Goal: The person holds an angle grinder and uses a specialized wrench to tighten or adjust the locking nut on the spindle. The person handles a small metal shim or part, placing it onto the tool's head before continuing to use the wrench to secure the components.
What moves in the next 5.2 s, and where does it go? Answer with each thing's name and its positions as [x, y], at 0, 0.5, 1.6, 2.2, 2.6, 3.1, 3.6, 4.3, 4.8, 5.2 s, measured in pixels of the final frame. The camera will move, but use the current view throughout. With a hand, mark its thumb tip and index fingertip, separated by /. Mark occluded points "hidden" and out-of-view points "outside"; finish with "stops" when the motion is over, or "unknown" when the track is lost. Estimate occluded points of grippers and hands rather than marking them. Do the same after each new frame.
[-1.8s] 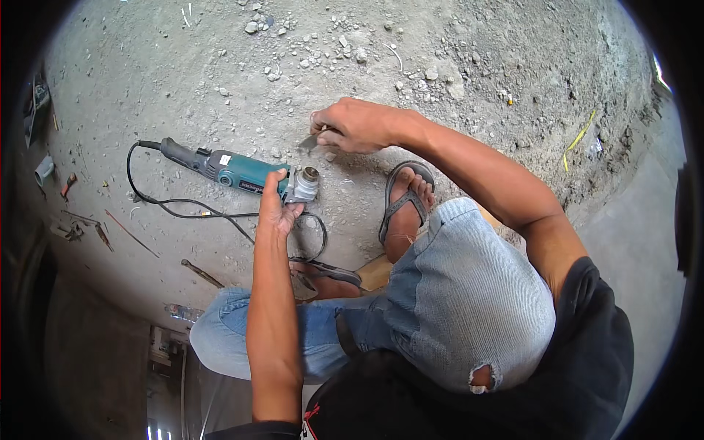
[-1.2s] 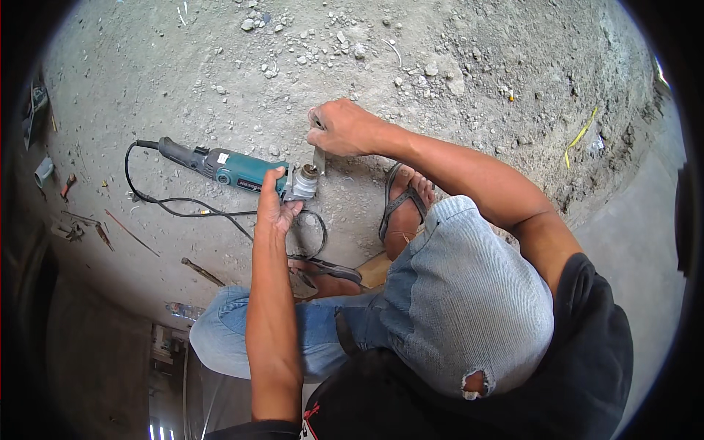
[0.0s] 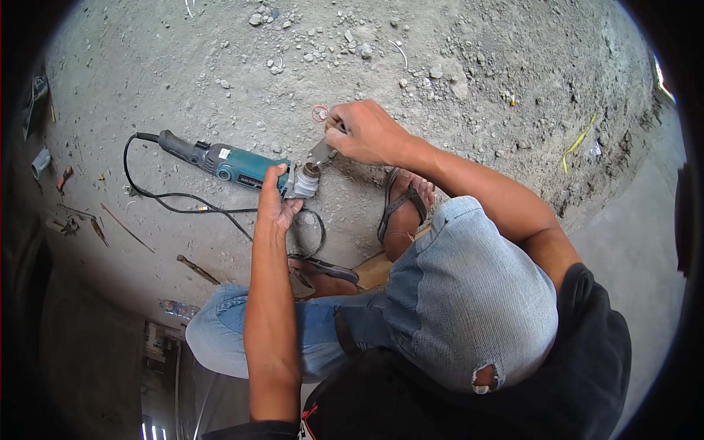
flat metal pin wrench: [324, 147] [313, 153] hidden hidden [289, 170] [330, 184] [335, 179] [339, 183] [335, 170] [342, 163]
right hand: [330, 131]/[334, 130] [303, 133]/[316, 129] [277, 165]/[286, 152] [277, 156]/[288, 148] [297, 175]/[307, 162] [341, 193]/[326, 180] [366, 208]/[338, 191] [364, 195]/[335, 166] [366, 181]/[336, 162] [361, 177]/[354, 161]

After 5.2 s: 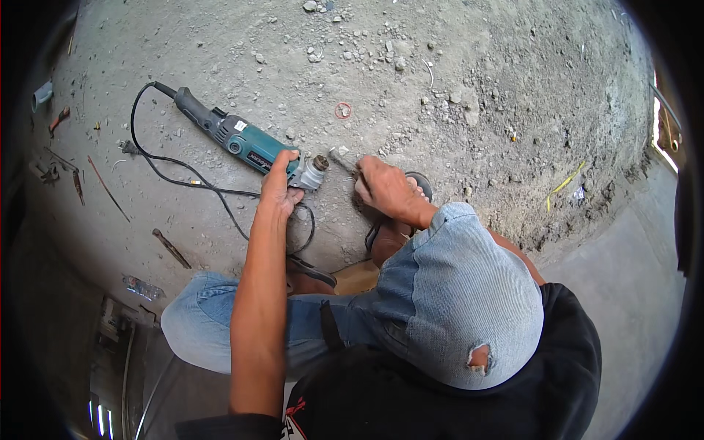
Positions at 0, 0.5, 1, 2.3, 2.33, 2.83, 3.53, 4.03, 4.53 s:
teal corded angle grinder: [253, 144] [254, 145] [253, 145] [255, 142] [255, 144] [255, 144] [253, 146] [201, 175] [86, 376]
flat metal pin wrench: [348, 164] [339, 148] [326, 145] [319, 141] [318, 142] [311, 152] [361, 137] [312, 163] hidden
left hand: [294, 151]/[296, 158] [297, 151]/[298, 158] [295, 150]/[296, 156] [297, 148]/[297, 157] [296, 149]/[297, 157] [295, 150]/[296, 158] [289, 156]/[300, 158] [216, 183]/[257, 138] [111, 378]/[109, 344]
right hand: [364, 181]/[360, 164] [348, 144]/[349, 138] [319, 141]/[331, 141] [287, 118]/[305, 120] [287, 118]/[306, 123] [294, 138]/[309, 134] [339, 99]/[346, 117] [283, 187]/[269, 134] unknown

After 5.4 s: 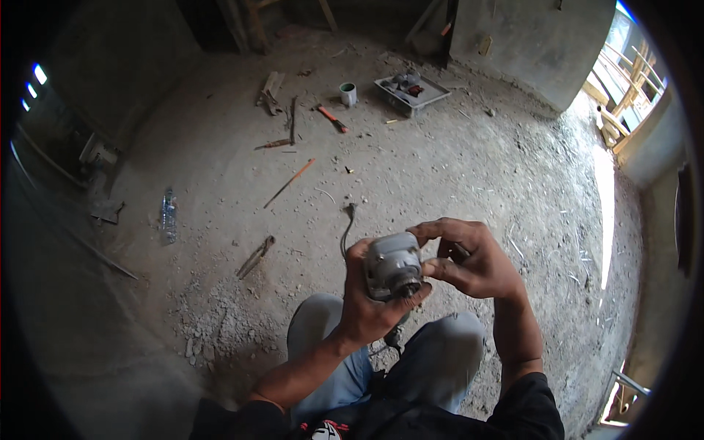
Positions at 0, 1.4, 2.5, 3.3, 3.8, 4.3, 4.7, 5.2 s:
teal corded angle grinder: [393, 277] [395, 295] [394, 298] [390, 303] [386, 303] [387, 300] [390, 298] [375, 301]
flat metal pin wrench: [459, 251] [443, 280] [441, 290] [506, 280] [466, 290] [432, 302] [442, 287] [438, 282]
left hand: [426, 293]/[387, 246] [372, 289]/[376, 262] [357, 303]/[389, 265] [351, 297]/[395, 265] [355, 273]/[393, 265] [383, 264]/[393, 278] [357, 260]/[397, 264] [364, 271]/[377, 261]
right hand: [421, 279]/[412, 236] [420, 293]/[409, 266] [415, 300]/[414, 268] [540, 273]/[502, 257] [475, 328]/[481, 303] [434, 330]/[451, 309] [444, 321]/[458, 283] [443, 329]/[450, 284]

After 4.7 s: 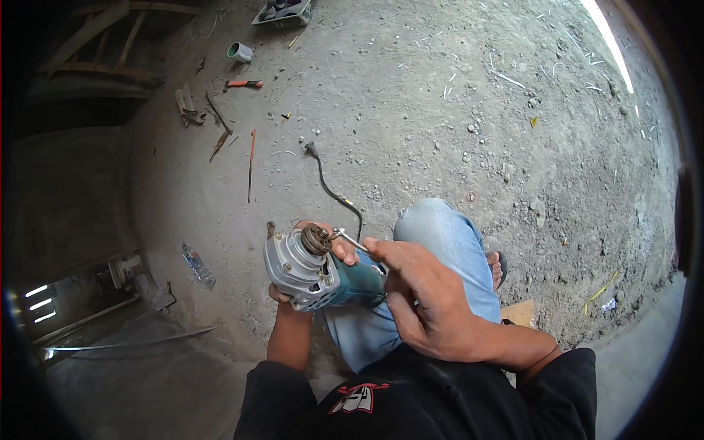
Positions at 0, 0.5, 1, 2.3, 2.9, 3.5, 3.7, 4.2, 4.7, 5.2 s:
teal corded angle grinder: [328, 275] [328, 274] [327, 284] [319, 304] [325, 316] [356, 324] [363, 320] [358, 309] [347, 308] [337, 313]
flat metal pin wrench: [363, 247] [343, 253] [361, 262] [357, 309] [359, 335] [404, 328] [400, 308] [386, 284] [383, 285] [370, 291]
left hand: [262, 265]/[318, 228] [282, 266]/[317, 221] [274, 299]/[325, 239] [302, 280]/[316, 266] [315, 302]/[326, 286] [365, 312]/[353, 294] [375, 320]/[356, 284] [348, 342]/[352, 271] [344, 349]/[342, 273] [340, 353]/[335, 277]
right hand: [399, 280]/[374, 239] [388, 304]/[358, 251] [393, 296]/[365, 250] [367, 339]/[355, 286] [366, 382]/[360, 295] [412, 363]/[401, 308] [428, 352]/[417, 292] [433, 335]/[404, 273] [393, 314]/[391, 285] [359, 319]/[361, 280]

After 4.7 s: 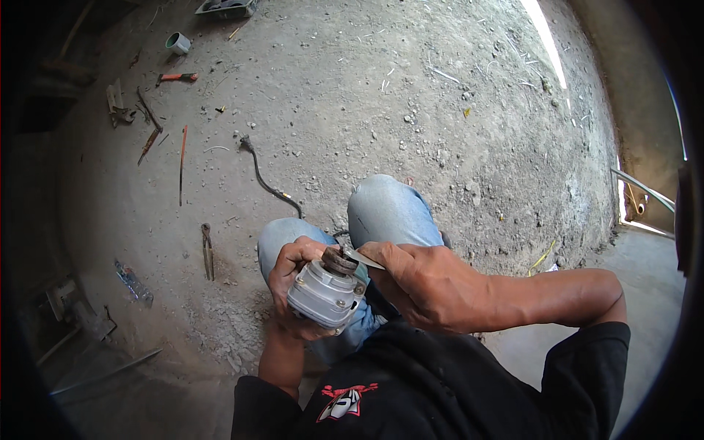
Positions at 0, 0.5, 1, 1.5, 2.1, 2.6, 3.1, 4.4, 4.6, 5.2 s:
teal corded angle grinder: [330, 291] [320, 299] [322, 300] [320, 294] [325, 297] [317, 297] [343, 328] [354, 333] [355, 328] [353, 324]
flat metal pin wrench: [366, 260] [354, 268] [353, 265] [350, 260] [349, 257] [343, 254] [384, 297] [397, 313] stops
left hand: [338, 336]/[315, 256] [335, 341]/[308, 262] [333, 348]/[304, 266] [330, 337]/[305, 260] [338, 336]/[317, 269] [328, 332]/[310, 267] [362, 319]/[332, 302] [360, 355]/[338, 315] [359, 361]/[344, 314] [359, 353]/[340, 307]
right hand: [382, 286]/[374, 258] [349, 299]/[342, 258] [346, 300]/[345, 264] [343, 290]/[346, 265] [348, 282]/[359, 286] [345, 269]/[357, 281] [404, 304]/[413, 314] [411, 333]/[382, 280] [418, 329]/[387, 284] [410, 333]/[385, 271]

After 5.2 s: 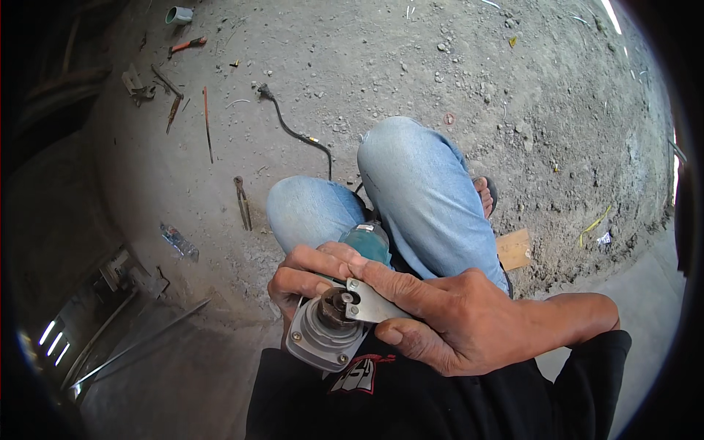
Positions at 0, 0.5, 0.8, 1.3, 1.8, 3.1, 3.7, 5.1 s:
teal corded angle grinder: [333, 309] [342, 312] [342, 311] [332, 304] [332, 301] [321, 319] [306, 292] [296, 263]
flat metal pin wrench: [376, 305] [379, 307] [380, 303] [362, 288] [357, 277] [346, 286] [334, 251] [314, 213]
left hand: [337, 342]/[319, 288] [362, 319]/[324, 291] [364, 316]/[327, 286] [352, 295]/[320, 277] [341, 313]/[320, 263] [325, 305]/[306, 293] [341, 330]/[290, 260] [308, 300]/[281, 220]
right hand: [388, 338]/[369, 253] [395, 333]/[355, 268] [393, 333]/[372, 261] [380, 306]/[346, 250] [369, 296]/[333, 252] [353, 328]/[327, 257] [329, 311]/[335, 244] [302, 264]/[322, 218]

